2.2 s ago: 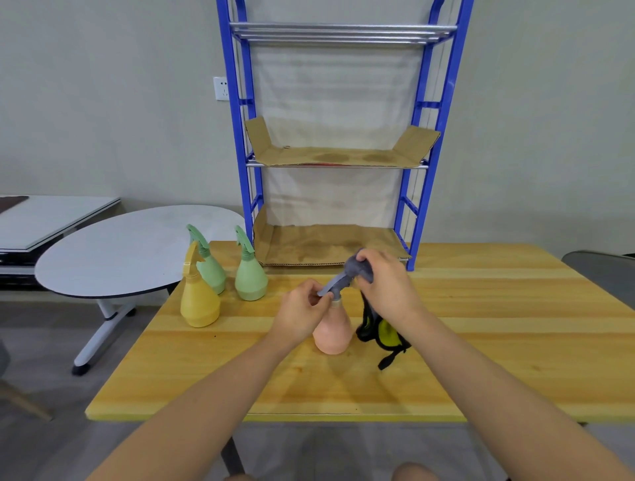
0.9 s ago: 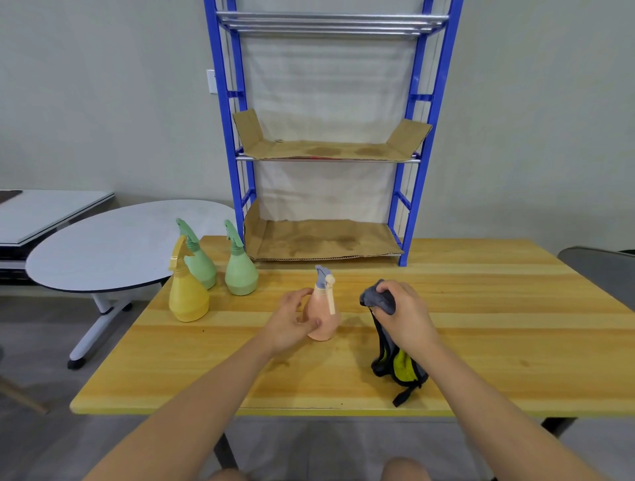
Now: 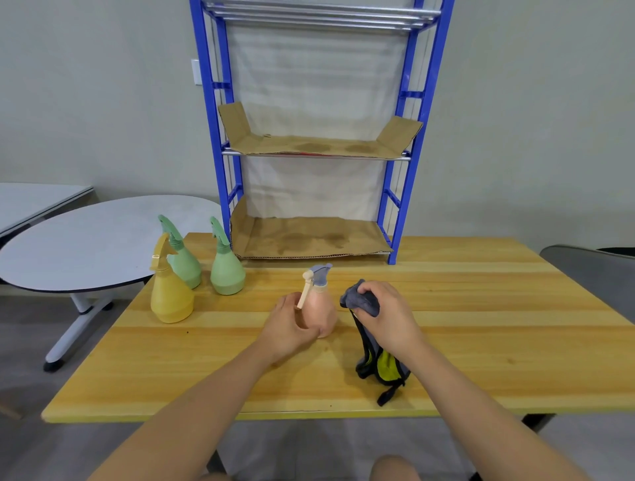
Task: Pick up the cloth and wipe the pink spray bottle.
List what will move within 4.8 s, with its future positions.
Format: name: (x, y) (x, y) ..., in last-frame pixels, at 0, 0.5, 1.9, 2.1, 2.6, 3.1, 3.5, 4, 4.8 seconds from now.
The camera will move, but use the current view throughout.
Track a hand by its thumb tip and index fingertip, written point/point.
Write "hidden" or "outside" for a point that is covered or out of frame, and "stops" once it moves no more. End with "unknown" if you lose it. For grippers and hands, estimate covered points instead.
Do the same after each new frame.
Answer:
pink spray bottle: (319, 307) (320, 313) (316, 303) (311, 321) (313, 319) (317, 316) (317, 317) (310, 316) (321, 278)
gray and yellow cloth: (373, 343) (368, 340) (368, 317) (328, 316) (340, 323) (348, 346) (348, 340) (330, 328) (303, 335)
left hand: (321, 330)/(306, 299) (304, 260)/(315, 259) (324, 290)/(322, 284) (321, 292)/(323, 287) (323, 293)/(323, 286) (323, 293)/(321, 286) (324, 292)/(320, 286) (311, 268)/(319, 277) (314, 270)/(312, 286)
right hand: (357, 310)/(357, 295) (351, 310)/(349, 293) (329, 337)/(312, 336) (336, 317)/(323, 313) (344, 334)/(336, 322) (353, 344)/(341, 342) (353, 339)/(339, 333) (324, 303)/(320, 285) (299, 316)/(292, 302)

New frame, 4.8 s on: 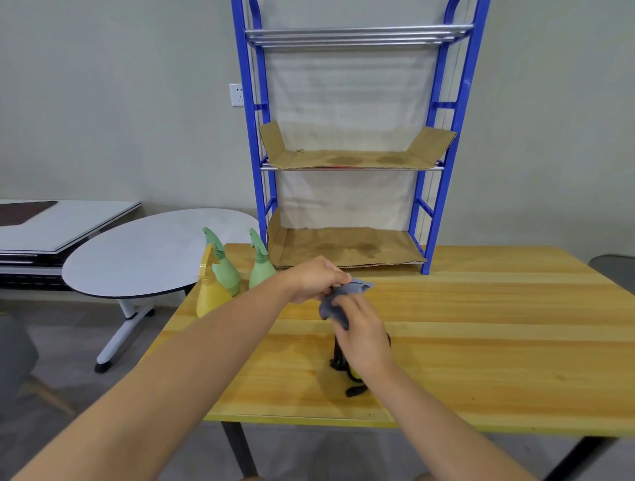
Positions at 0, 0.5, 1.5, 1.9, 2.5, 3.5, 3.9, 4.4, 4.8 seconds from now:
pink spray bottle: (357, 287) (346, 325) (348, 325) (355, 324) (349, 304) (342, 284) (345, 286) (345, 293) (344, 287)
gray and yellow cloth: (341, 342) (365, 335) (371, 322) (411, 352) (396, 366) (378, 365) (382, 362) (384, 352) (379, 354)
left hand: (350, 279)/(349, 295) (351, 279)/(352, 294) (343, 297)/(330, 298) (347, 320)/(338, 298) (366, 312)/(350, 297) (355, 286)/(349, 285) (357, 282)/(344, 280) (349, 283)/(345, 279) (351, 286)/(346, 283)
right hand: (336, 323)/(330, 310) (362, 304)/(359, 284) (360, 289)/(350, 273) (404, 320)/(395, 303) (388, 336)/(386, 321) (368, 330)/(368, 312) (373, 326)/(372, 308) (378, 319)/(379, 300) (373, 329)/(367, 310)

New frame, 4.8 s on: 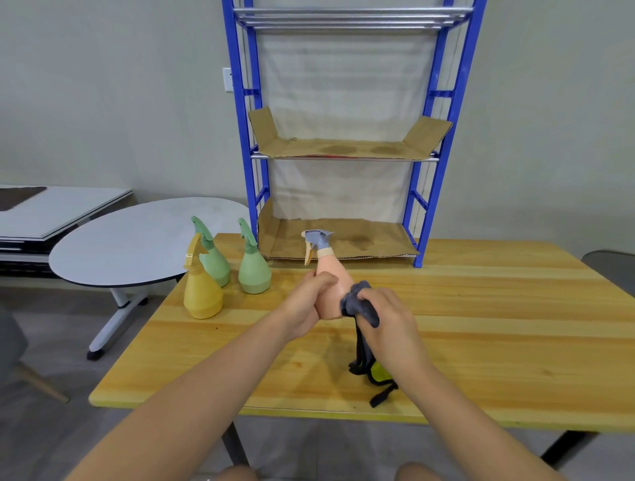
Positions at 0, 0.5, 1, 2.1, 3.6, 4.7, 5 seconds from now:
pink spray bottle: (332, 280) (325, 273) (321, 269) (323, 267) (329, 277) (291, 298) (293, 315)
gray and yellow cloth: (365, 347) (351, 320) (350, 329) (350, 349) (366, 344) (367, 356) (391, 366)
left hand: (339, 279)/(335, 275) (342, 273)/(335, 274) (337, 269)/(332, 277) (330, 268)/(331, 275) (319, 257)/(330, 273) (302, 304)/(279, 280) (303, 326)/(285, 299)
right hand: (361, 322)/(355, 303) (363, 323)/(348, 308) (349, 316)/(349, 286) (347, 318)/(329, 302) (359, 301)/(350, 288) (361, 319)/(341, 310) (375, 324)/(363, 324)

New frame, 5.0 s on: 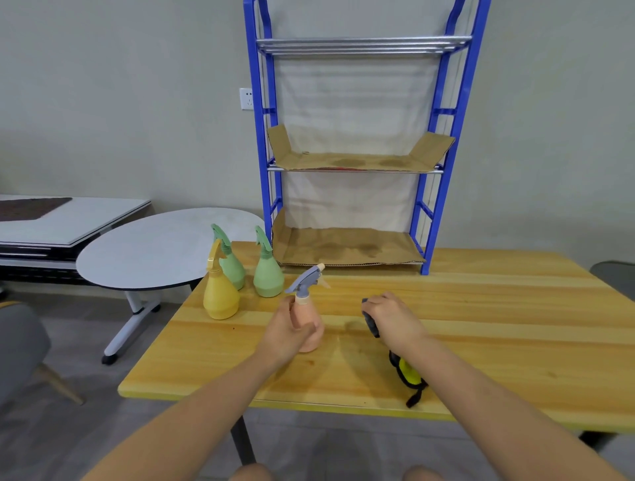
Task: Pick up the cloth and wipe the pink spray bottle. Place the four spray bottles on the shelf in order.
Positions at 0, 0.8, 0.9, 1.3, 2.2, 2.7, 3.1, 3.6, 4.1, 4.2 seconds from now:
pink spray bottle: (306, 315) (346, 309) (345, 310) (338, 320) (344, 305) (372, 252) (392, 139) (381, 135) stops
gray and yellow cloth: (399, 359) (437, 342) stops
yellow spray bottle: (220, 290) (220, 290) (220, 290) (220, 290) (233, 291) (316, 240) (335, 142) (332, 138) stops
left hand: (315, 326)/(299, 301) (365, 323)/(330, 293) (362, 328)/(329, 292) (260, 264)/(255, 249) (244, 290)/(223, 276) (324, 236)/(305, 223) (345, 127)/(328, 119) (338, 128)/(325, 120) (331, 144)/(316, 130) (325, 148)/(312, 135)
right hand: (383, 325)/(372, 325) (375, 299)/(377, 286) (360, 287)/(361, 272) (325, 281)/(336, 261) (337, 298)/(350, 282) (366, 248)/(375, 239) (381, 130)/(394, 123) (372, 129)/(385, 125) (383, 134)/(387, 133) (375, 140)/(376, 145)

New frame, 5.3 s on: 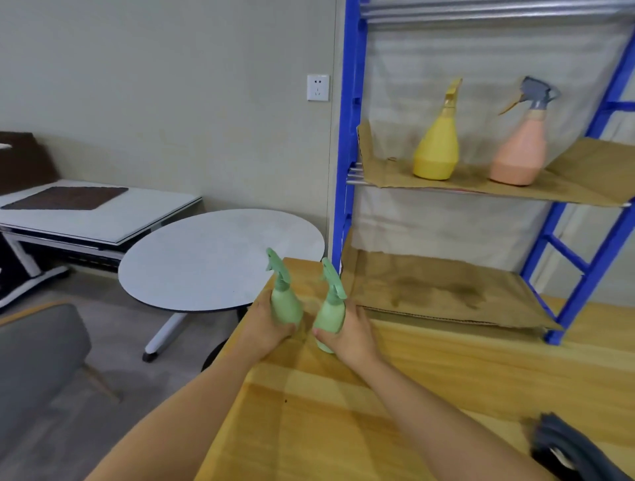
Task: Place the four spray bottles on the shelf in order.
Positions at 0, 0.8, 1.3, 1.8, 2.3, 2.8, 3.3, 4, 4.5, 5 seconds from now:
green spray bottle: (285, 297) (426, 293) (427, 263) (426, 264) (424, 266) (424, 265) (421, 266) stops
green spray bottle: (330, 311) (477, 299) (475, 271) (477, 273) (477, 276) stops
left hand: (297, 329)/(290, 305) (426, 327)/(399, 279) (430, 288)/(409, 255) (431, 287)/(406, 258) (430, 291)/(404, 260) (430, 285)/(404, 258) (429, 284)/(403, 253) (449, 248)/(444, 250) (462, 143)/(449, 135) (461, 166)/(430, 133)
right hand: (313, 332)/(337, 306) (460, 310)/(482, 291) (465, 277)/(485, 260) (459, 284)/(491, 265) (467, 287)/(491, 261) (470, 287)/(487, 262) (472, 287)/(489, 263) (517, 254)/(519, 242) (552, 152)/(550, 152) (509, 163)/(526, 145)

